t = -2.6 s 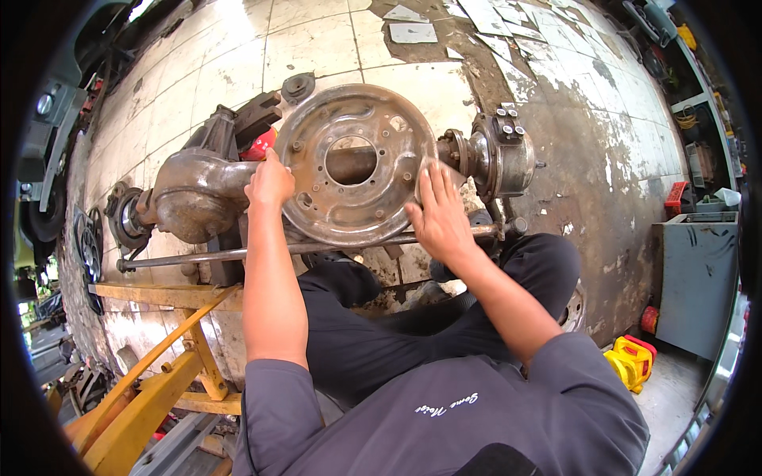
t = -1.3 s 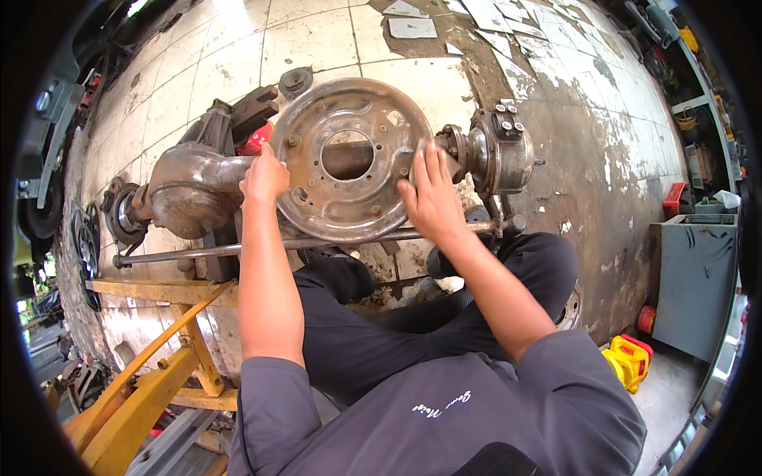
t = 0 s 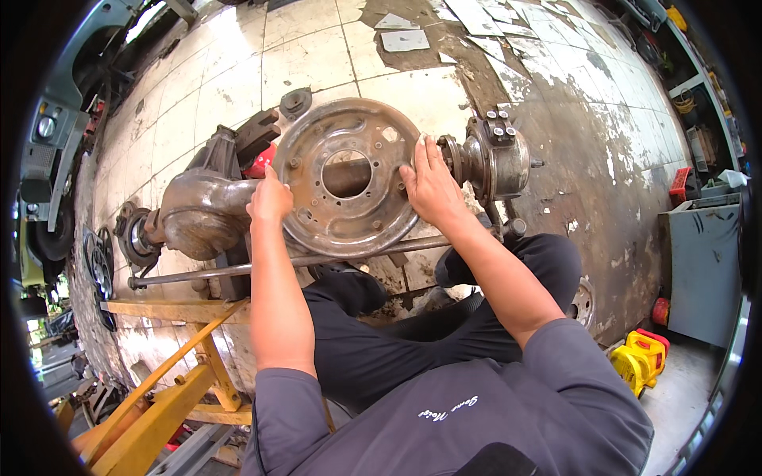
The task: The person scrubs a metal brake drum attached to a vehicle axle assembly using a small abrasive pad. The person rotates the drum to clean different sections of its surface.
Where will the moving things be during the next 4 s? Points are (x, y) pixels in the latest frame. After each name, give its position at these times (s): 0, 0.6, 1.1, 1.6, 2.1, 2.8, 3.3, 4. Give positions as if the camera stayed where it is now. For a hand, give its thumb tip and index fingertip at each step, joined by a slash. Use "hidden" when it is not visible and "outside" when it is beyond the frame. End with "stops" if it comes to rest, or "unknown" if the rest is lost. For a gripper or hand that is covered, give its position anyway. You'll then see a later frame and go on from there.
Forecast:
small abrasive pad: (424, 152) (426, 174) (420, 148) (422, 156) (423, 184) (422, 155) (424, 173) (423, 158)
right hand: (406, 177)/(423, 148) (403, 207)/(419, 172) (403, 175)/(416, 145) (403, 182)/(417, 149) (399, 215)/(412, 182) (397, 179)/(412, 147) (401, 201)/(414, 170) (399, 186)/(411, 155)

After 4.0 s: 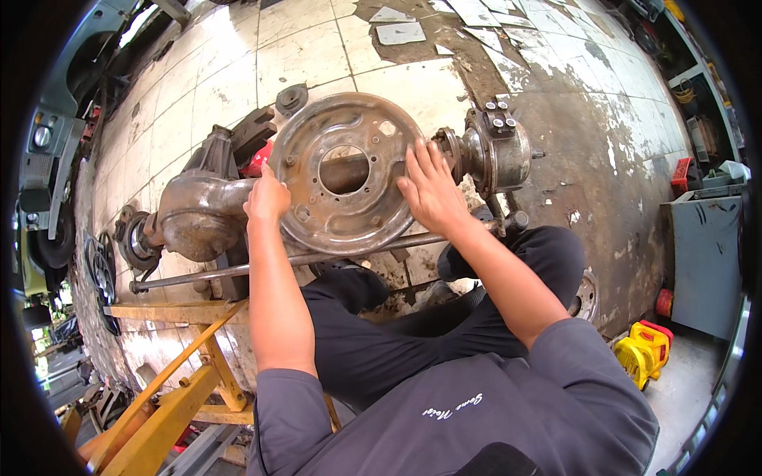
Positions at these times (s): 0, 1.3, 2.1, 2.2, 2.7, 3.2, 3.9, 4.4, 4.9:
small abrasive pad: (425, 156) (424, 164) (428, 177) (428, 147) (429, 162) (425, 158) (420, 178) (422, 173) (422, 165)
right hand: (401, 184)/(413, 153) (404, 196)/(423, 159) (402, 207)/(424, 168) (399, 178)/(423, 142) (395, 193)/(419, 157) (414, 180)/(425, 141) (409, 196)/(417, 168) (426, 172)/(426, 177) (423, 156)/(432, 168)

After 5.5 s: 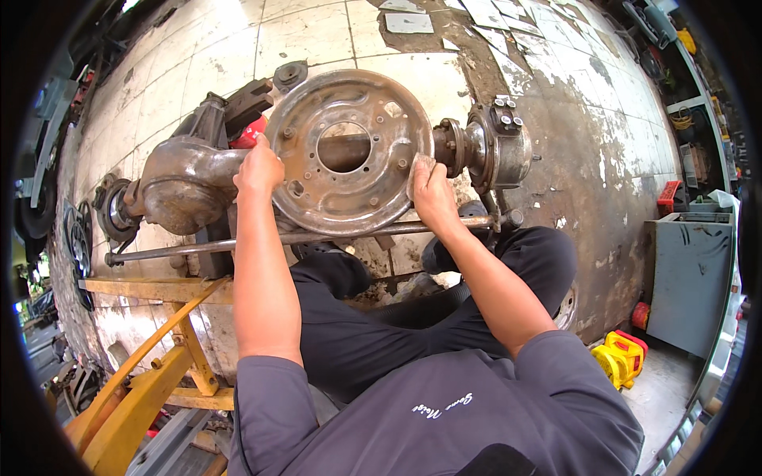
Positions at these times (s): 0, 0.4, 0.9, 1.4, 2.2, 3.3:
small abrasive pad: (419, 173) (419, 167) (422, 153) (420, 177) (421, 161) (423, 157)
right hand: (420, 160)/(430, 170) (422, 158)/(431, 166) (424, 142)/(434, 153) (419, 166)/(431, 171) (423, 150)/(431, 160) (423, 148)/(433, 158)

